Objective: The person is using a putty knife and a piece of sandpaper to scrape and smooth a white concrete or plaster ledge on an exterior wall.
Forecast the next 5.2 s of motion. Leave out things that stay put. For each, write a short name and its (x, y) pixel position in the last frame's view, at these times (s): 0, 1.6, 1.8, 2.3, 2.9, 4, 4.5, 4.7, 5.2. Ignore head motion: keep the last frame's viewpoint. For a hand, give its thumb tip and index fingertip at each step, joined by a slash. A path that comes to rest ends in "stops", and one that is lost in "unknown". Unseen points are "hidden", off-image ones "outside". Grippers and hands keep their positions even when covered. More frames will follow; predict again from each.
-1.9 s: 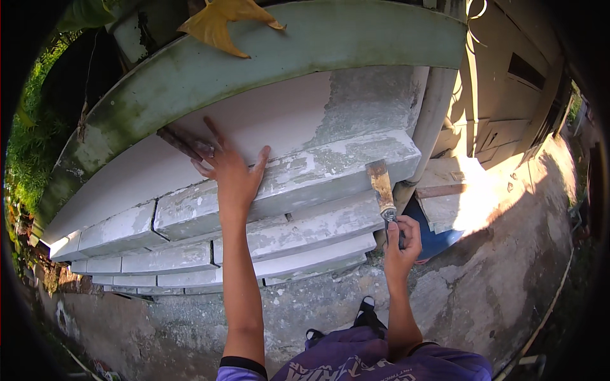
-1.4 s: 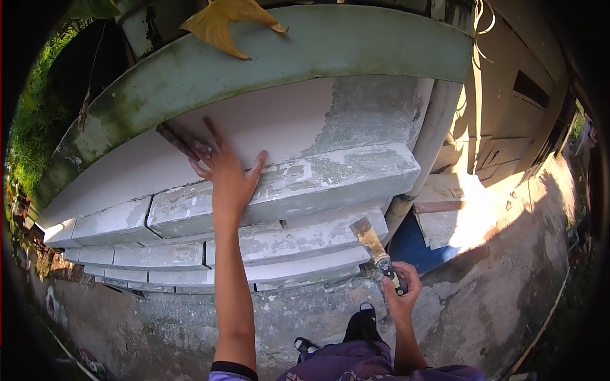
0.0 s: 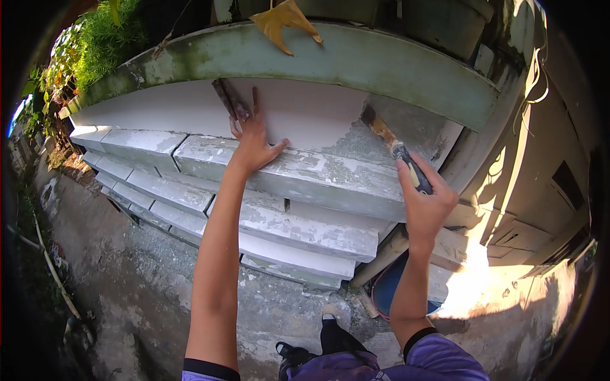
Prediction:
putty knife with black and yellow handle: (395, 146) (404, 164) (379, 155) (381, 156) (405, 157) (380, 142) (414, 145) (402, 128) (408, 133)
right hand: (408, 173)/(421, 164) (414, 181)/(422, 171) (391, 174)/(399, 163) (392, 172)/(400, 161) (402, 171)/(413, 161) (394, 156)/(403, 148) (419, 155)/(429, 148) (413, 143)/(424, 135) (419, 144)/(430, 141)

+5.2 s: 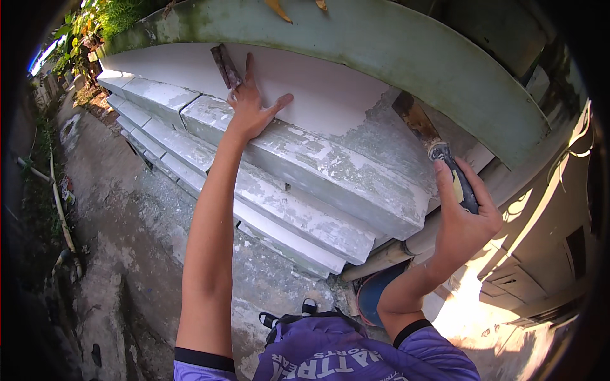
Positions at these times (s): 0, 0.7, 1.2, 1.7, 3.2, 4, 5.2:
putty knife with black and yellow handle: (436, 148) (424, 141) (447, 161) (433, 147) (447, 160) (431, 131) (435, 135)
right hand: (444, 164)/(458, 165) (434, 162)/(449, 162) (443, 172)/(456, 169) (437, 167)/(451, 163) (443, 175)/(458, 174) (436, 149)/(453, 150) (442, 157)/(460, 156)

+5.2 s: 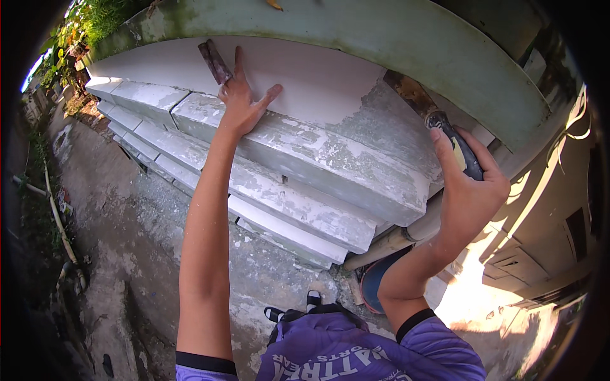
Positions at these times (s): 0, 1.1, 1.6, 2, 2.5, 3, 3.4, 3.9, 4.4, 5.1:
putty knife with black and yellow handle: (433, 117) (445, 146) (415, 126) (404, 132) (428, 156) (406, 127) (405, 130) (424, 152) (417, 187) (368, 203)
right hand: (441, 138)/(460, 137) (442, 156)/(456, 155) (427, 153)/(443, 148) (414, 152)/(431, 147) (430, 168)/(443, 165) (414, 148)/(429, 144) (415, 150)/(430, 146) (426, 169)/(440, 164) (422, 206)/(434, 201) (368, 231)/(384, 228)

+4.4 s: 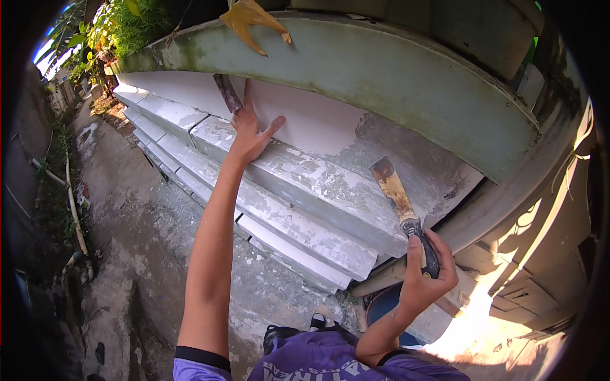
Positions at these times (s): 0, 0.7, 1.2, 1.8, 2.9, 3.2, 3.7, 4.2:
putty knife with black and yellow handle: (408, 218) (362, 232) (352, 279) (393, 321) (425, 343) (393, 327) (366, 288) (397, 323)
folded piece of sandpaper: (228, 93) (235, 96) (234, 116) (316, 150) (351, 278) (269, 256) (241, 224) (376, 168)
left hand: (285, 121)/(246, 84) (290, 120)/(254, 88) (279, 153)/(262, 117) (355, 234)/(329, 171) (340, 305)/(338, 294) (272, 286)/(277, 280) (247, 258)/(250, 245) (322, 194)/(359, 203)
right hand: (411, 238)/(425, 233) (359, 259)/(375, 257) (341, 305)/(354, 302) (382, 342)/(395, 341) (412, 361)/(423, 363) (380, 345)/(394, 348) (354, 309)/(371, 315) (384, 340)/(396, 347)

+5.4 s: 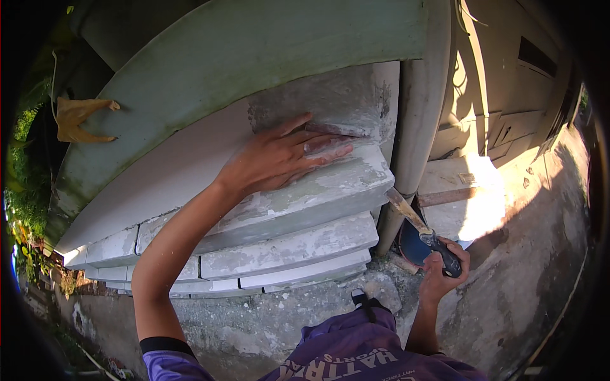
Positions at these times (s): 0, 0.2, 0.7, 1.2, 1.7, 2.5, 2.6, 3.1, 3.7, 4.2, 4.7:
putty knife with black and yellow handle: (424, 232) (424, 236) (427, 246) (427, 246) (425, 249) (424, 247) (422, 248) (422, 248) (422, 245) (432, 239) (433, 243)
folded piece of sandpaper: (334, 133) (333, 82) (340, 130) (287, 91) (262, 104) (297, 157) (292, 145) (246, 112) (328, 120) (300, 94) (355, 139)
left hand: (314, 168)/(346, 150) (327, 110)/(362, 80) (313, 160)/(345, 140) (262, 138)/(310, 126) (265, 143)/(298, 113) (266, 175)/(304, 174) (256, 164)/(301, 164) (247, 127)/(293, 103) (289, 148)/(347, 146) (291, 124)/(333, 94) (325, 157)/(371, 143)
right hand: (432, 252)/(447, 246) (432, 256)/(447, 250) (435, 267)/(449, 262) (432, 265)/(447, 260) (432, 270)/(446, 265) (435, 264)/(448, 259) (431, 265)/(444, 259) (432, 265)/(444, 261) (431, 261)/(444, 256) (442, 259)/(454, 254) (443, 263)/(456, 259)

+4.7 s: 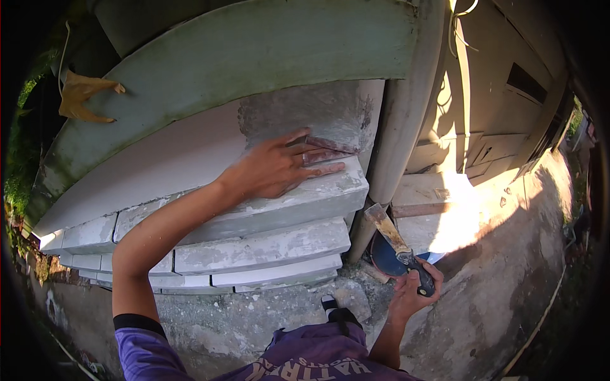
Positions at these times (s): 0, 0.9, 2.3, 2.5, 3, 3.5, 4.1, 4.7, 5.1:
putty knife with black and yellow handle: (402, 251) (407, 256) (321, 134) (328, 129) (344, 129) (322, 138) (313, 135) (312, 138) (304, 135)
folded piece of sandpaper: (331, 148) (285, 127) (103, 195) (103, 193) (105, 191) (113, 172) (119, 165) stops
left hand: (302, 162)/(345, 152) (257, 155)/(297, 138) (137, 179)/(106, 180) (131, 167)/(103, 177) (145, 164)/(108, 174) (179, 173)/(126, 157) (178, 180)/(150, 150) (174, 177)/(147, 149) (175, 179)/(145, 151)
right hand: (412, 270)/(425, 267) (415, 273)/(428, 270) (358, 145)/(362, 138) (363, 143)/(368, 138) (372, 139)/(376, 140) (357, 142)/(364, 143) (346, 137)/(355, 138) (327, 157)/(344, 163) (294, 166)/(310, 129)

